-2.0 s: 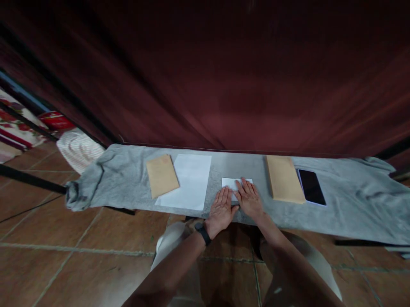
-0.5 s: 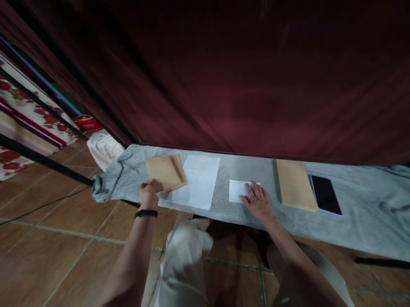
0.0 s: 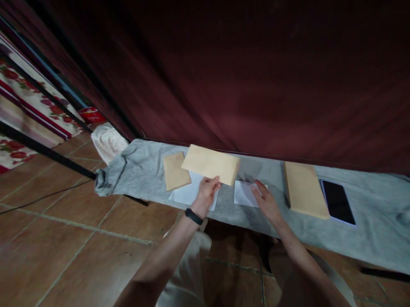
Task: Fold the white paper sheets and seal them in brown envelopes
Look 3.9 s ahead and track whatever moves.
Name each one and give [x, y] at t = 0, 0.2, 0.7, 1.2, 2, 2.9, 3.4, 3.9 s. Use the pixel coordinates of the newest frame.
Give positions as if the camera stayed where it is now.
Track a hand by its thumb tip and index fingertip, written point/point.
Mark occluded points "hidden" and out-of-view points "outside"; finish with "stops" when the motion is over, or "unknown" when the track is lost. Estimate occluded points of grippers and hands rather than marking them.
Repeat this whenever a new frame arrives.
brown envelope: [211, 164] [236, 170] [237, 171] [238, 168] [239, 181] [241, 181] [252, 199] [252, 199]
left hand: [220, 176]/[212, 181] [243, 185]/[233, 187] [240, 186]/[232, 186] [245, 186]/[241, 190] [242, 200]/[248, 173] [240, 194]/[248, 173] [247, 211]/[268, 195] [245, 209]/[266, 199]
right hand: [253, 188]/[252, 183] [254, 185]/[250, 184] [253, 190]/[250, 184] [258, 181]/[256, 181] [262, 190]/[256, 188] [276, 182]/[272, 182] unknown

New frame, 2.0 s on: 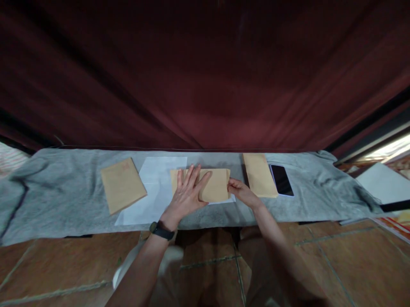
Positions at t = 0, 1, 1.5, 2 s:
brown envelope: [201, 185] [203, 184] [216, 200] [215, 201]
left hand: [208, 203]/[209, 174] [205, 197]/[209, 174] [214, 213]/[230, 193] [211, 211]/[229, 197]
right hand: [224, 189]/[219, 188] [236, 178]/[233, 177] unknown

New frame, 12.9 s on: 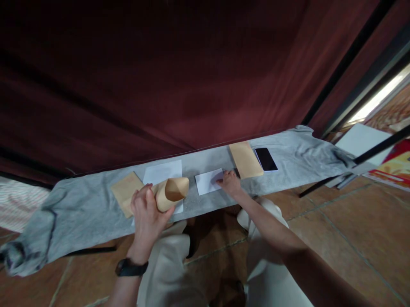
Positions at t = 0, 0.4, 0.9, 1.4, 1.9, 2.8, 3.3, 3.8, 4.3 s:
folded white paper: [209, 181] [210, 181] [213, 178] [226, 171] [235, 186] [234, 210] [228, 216] [228, 213] hidden
brown envelope: [166, 195] [167, 194] [161, 213] [174, 202] [182, 203] [183, 215] [200, 219] [202, 218] [204, 211]
left hand: [175, 203]/[155, 186] [182, 200]/[150, 184] [183, 213]/[143, 194] [183, 211]/[160, 190] [197, 210]/[181, 188] [198, 221]/[193, 200] [211, 229]/[208, 201] [215, 225]/[215, 198] [221, 221]/[224, 196]
right hand: [219, 182]/[225, 175] [219, 182]/[224, 175] [223, 177]/[221, 174] [237, 174]/[234, 172] [250, 188]/[246, 185] [254, 206]/[236, 202] [234, 212]/[235, 218] [231, 209]/[229, 214] [230, 204]/[229, 210]

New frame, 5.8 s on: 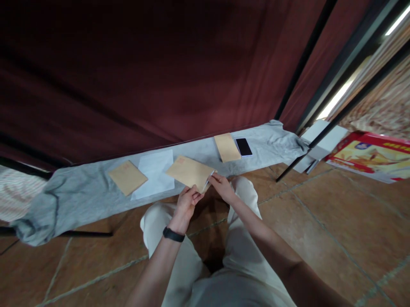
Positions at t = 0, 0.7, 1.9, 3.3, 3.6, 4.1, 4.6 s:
brown envelope: [191, 173] [194, 158] stops
left hand: [198, 186]/[193, 188] [193, 168]/[192, 166] [192, 172]/[192, 166] [191, 170]/[193, 169] [192, 170]/[193, 170] [191, 170]/[194, 169] [202, 177]/[201, 169]
right hand: [209, 179]/[206, 183] [208, 170]/[206, 171] [202, 168]/[198, 164] stops

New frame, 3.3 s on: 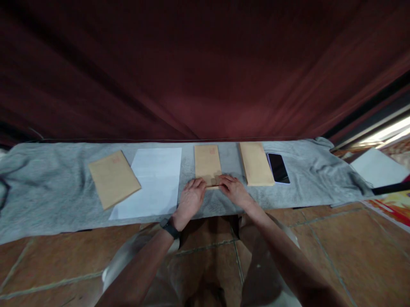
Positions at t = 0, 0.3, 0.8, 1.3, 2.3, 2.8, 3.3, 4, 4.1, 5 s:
brown envelope: [208, 165] [208, 166] [208, 166] [207, 168] [208, 168] [208, 167] [210, 160] [215, 172] stops
left hand: [205, 189]/[207, 186] [206, 189]/[207, 188] [204, 189]/[207, 186] [219, 204]/[219, 190] [211, 205]/[203, 189] [199, 191]/[195, 186] [216, 182]/[214, 185] [212, 191]/[206, 187] [208, 192]/[201, 187] [228, 208]/[230, 194]
right hand: [220, 186]/[218, 186] [220, 186]/[218, 187] [221, 186]/[218, 185] [220, 185]/[216, 183] [214, 204]/[215, 188] [217, 196]/[216, 188] [219, 189]/[216, 183] [216, 194]/[212, 198] [216, 195]/[209, 200] [210, 213]/[208, 197]

